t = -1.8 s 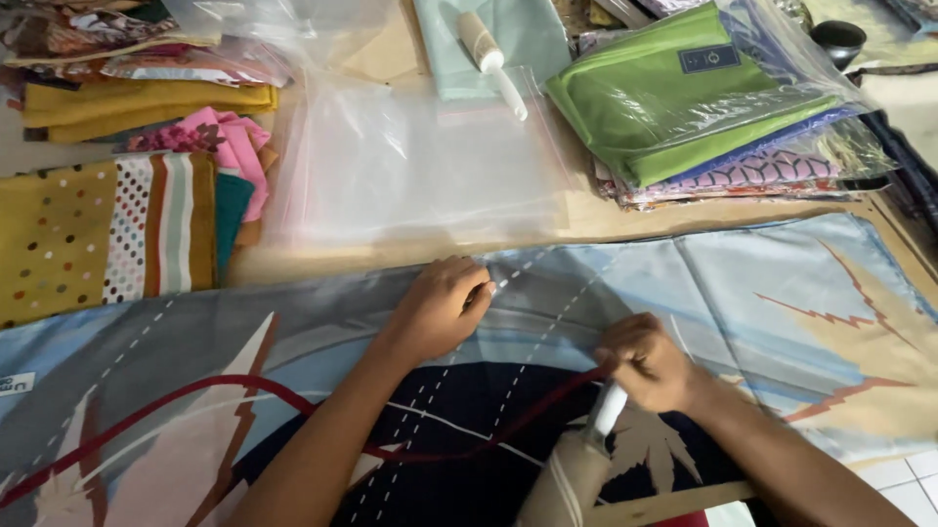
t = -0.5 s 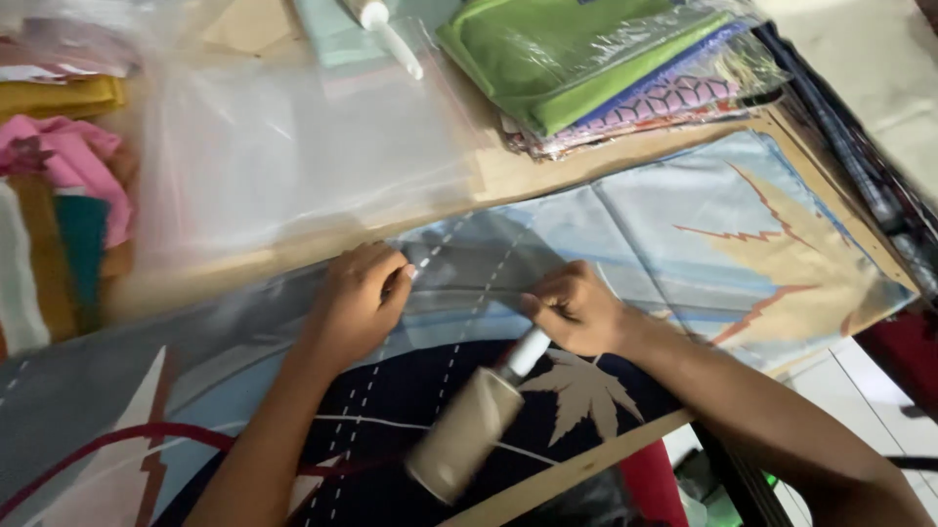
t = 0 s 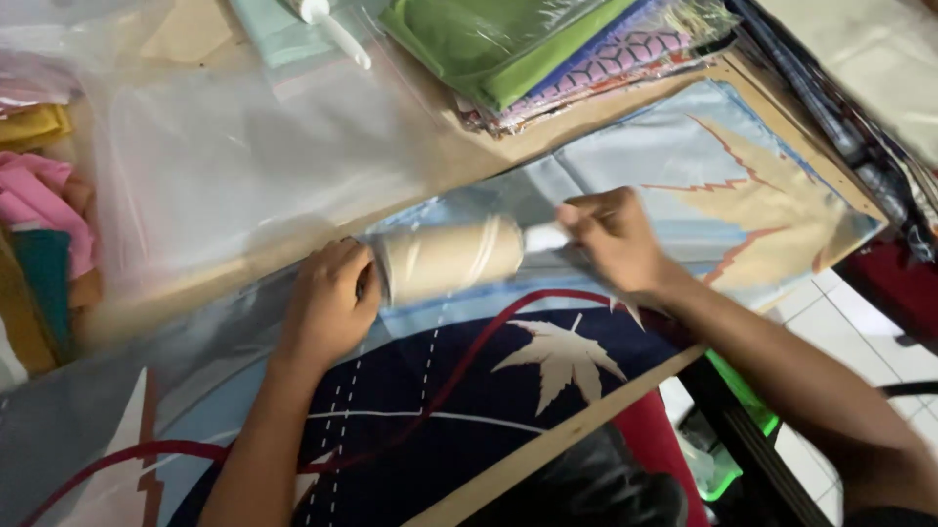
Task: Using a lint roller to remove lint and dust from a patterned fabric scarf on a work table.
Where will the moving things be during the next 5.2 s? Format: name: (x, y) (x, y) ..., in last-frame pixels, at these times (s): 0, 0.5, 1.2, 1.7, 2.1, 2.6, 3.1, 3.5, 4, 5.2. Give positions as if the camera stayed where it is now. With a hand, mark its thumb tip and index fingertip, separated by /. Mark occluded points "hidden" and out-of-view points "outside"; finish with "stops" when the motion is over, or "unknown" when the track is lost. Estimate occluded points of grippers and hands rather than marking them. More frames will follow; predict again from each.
lint roller with white handle: (475, 253) (762, 211) (650, 287) (683, 312) (710, 353) (694, 329) (698, 332) (704, 305) (713, 327) (697, 291)
left hand: (381, 260)/(374, 276) (378, 267)/(366, 282) (461, 236)/(458, 247) (575, 227)/(565, 228) stops
right hand: (554, 215)/(579, 257) (800, 263)/(828, 312) (717, 236)/(718, 248) (744, 231)/(747, 255) (747, 230)/(754, 258) (754, 225)/(782, 258) (756, 231)/(782, 256) (765, 226)/(788, 255) (767, 225)/(786, 254) (767, 211)/(785, 241)

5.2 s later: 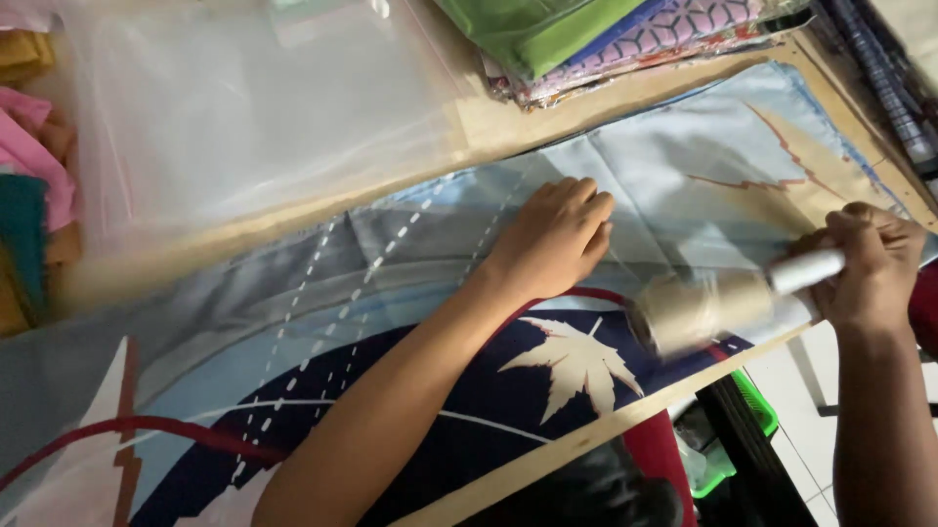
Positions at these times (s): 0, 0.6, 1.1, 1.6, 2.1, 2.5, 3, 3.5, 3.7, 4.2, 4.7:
lint roller with white handle: (730, 303) (739, 331) (752, 360) (731, 339) (743, 287) (728, 293) (784, 371) (747, 328) (780, 305) (769, 350) (685, 257)
left hand: (605, 224)/(591, 227) (604, 223)/(591, 228) (603, 222)/(591, 228) (603, 222)/(591, 228) (601, 225)/(593, 226) (600, 224)/(591, 226) (600, 224)/(591, 230) (599, 225)/(590, 228) (603, 228)/(594, 225) (599, 222)/(592, 226) (581, 183)/(577, 203)
right hand: (824, 224)/(841, 260) (823, 228)/(846, 263) (825, 224)/(841, 253) (821, 226)/(836, 262) (842, 215)/(858, 237) (839, 220)/(815, 241) (836, 235)/(864, 246) (842, 230)/(853, 229) (844, 249)/(847, 254) (853, 223)/(856, 243) (778, 194)/(777, 211)

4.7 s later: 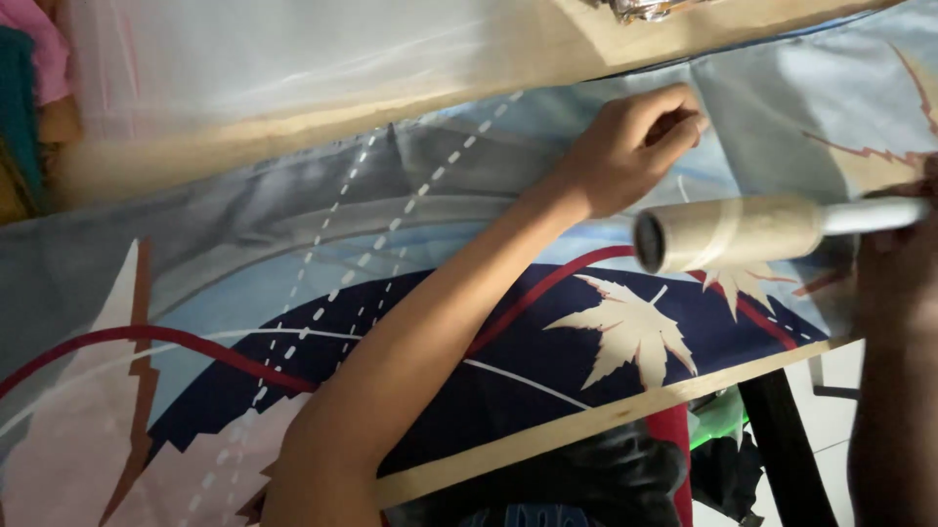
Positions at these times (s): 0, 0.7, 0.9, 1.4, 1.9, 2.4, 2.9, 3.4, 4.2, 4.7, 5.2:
lint roller with white handle: (762, 228) (736, 255) (775, 283) (722, 247) (734, 287) (684, 263) (759, 363) (737, 259) (719, 287) (703, 279) (712, 356)
left hand: (702, 125)/(685, 150) (694, 147)/(669, 166) (697, 148)/(669, 166) (708, 153)/(679, 171) (714, 155)/(697, 175) (712, 139)/(703, 154) (705, 131)/(698, 146) (699, 132)/(688, 154) (723, 126)/(712, 141) (714, 85)/(696, 122) (706, 87)/(692, 121)
right hand: (905, 169)/(897, 190) (895, 198)/(899, 186) (919, 179)/(937, 206) (911, 168)/(861, 215) (844, 246)/(823, 239) (815, 228)/(809, 256) (836, 249)/(843, 283) (857, 226)/(854, 256) (839, 238)/(834, 267) (822, 217)/(836, 266) (811, 230)/(818, 283)

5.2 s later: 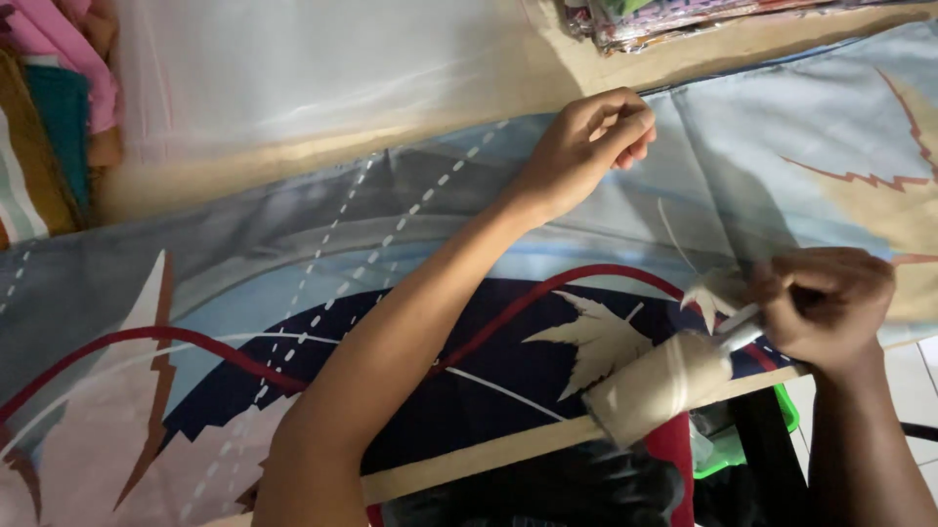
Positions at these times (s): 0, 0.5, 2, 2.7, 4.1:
lint roller with white handle: (677, 375) (642, 320) (619, 305) (634, 387) (772, 318)
left hand: (649, 121)/(642, 151) (642, 124)/(638, 152) (629, 105)/(634, 134) (642, 107)/(639, 136) (665, 200)/(667, 196)
right hand: (771, 254)/(779, 306) (748, 258)/(750, 289) (737, 263)/(746, 288) (734, 270)/(733, 306) (921, 210)/(869, 225)

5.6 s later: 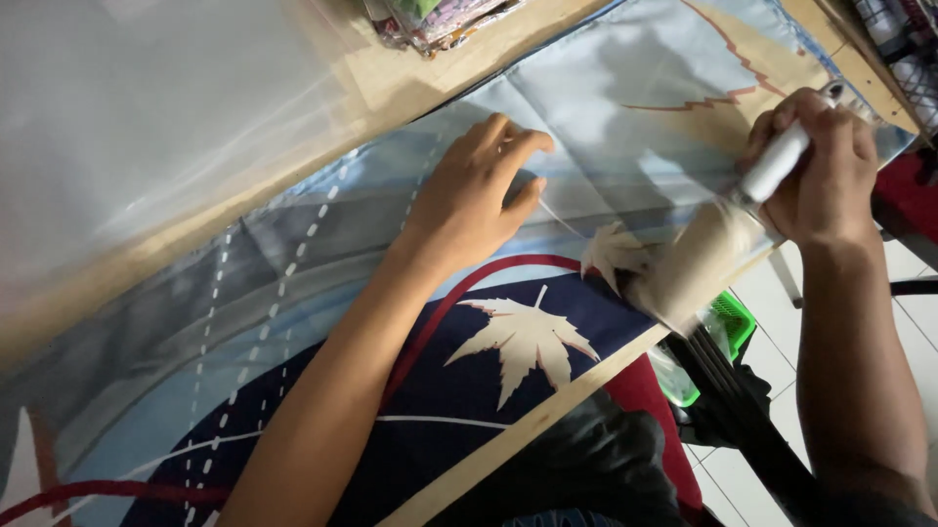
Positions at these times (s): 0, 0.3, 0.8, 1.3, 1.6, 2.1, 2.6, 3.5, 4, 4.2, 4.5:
lint roller with white handle: (715, 243) (716, 232) (721, 217) (714, 221) (706, 203) (735, 247) (710, 229) (722, 224) (707, 183) (747, 221) (715, 176)
left hand: (534, 182)/(548, 155) (534, 180)/(562, 151) (535, 181)/(562, 152) (536, 184)/(562, 154) (537, 180)/(563, 147) (538, 172)/(565, 142) (536, 170)/(563, 139) (528, 184)/(554, 153) stops
right hand: (813, 101)/(778, 125) (812, 106)/(785, 118) (822, 82)/(789, 101) (810, 90)/(788, 110) (822, 83)/(789, 107) (814, 95)/(778, 122) (815, 102)/(781, 124) (804, 85)/(773, 115) (827, 80)/(790, 98) (838, 73)/(792, 102) (835, 77)/(790, 106)

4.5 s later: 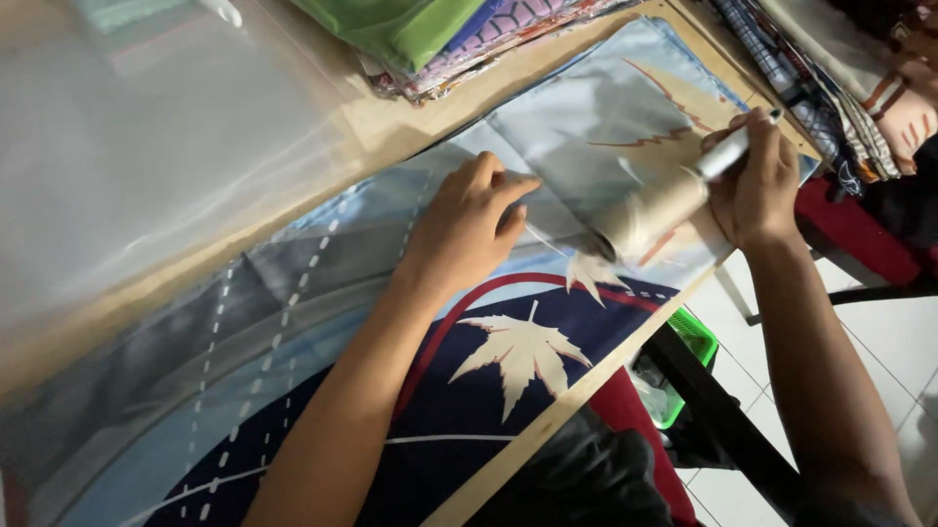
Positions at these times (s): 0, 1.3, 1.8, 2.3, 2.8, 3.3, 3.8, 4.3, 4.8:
lint roller with white handle: (671, 198) (671, 251) (641, 240) (691, 240) (677, 254) (651, 223) (699, 254) (654, 212) (692, 247)
right hand: (754, 114)/(723, 138) (720, 134)/(701, 143) (716, 133)/(699, 148) (734, 124)/(712, 140) (721, 130)/(698, 147) (731, 123)/(702, 143) (732, 125)/(708, 141) (740, 121)/(717, 129) (741, 122)/(714, 134)

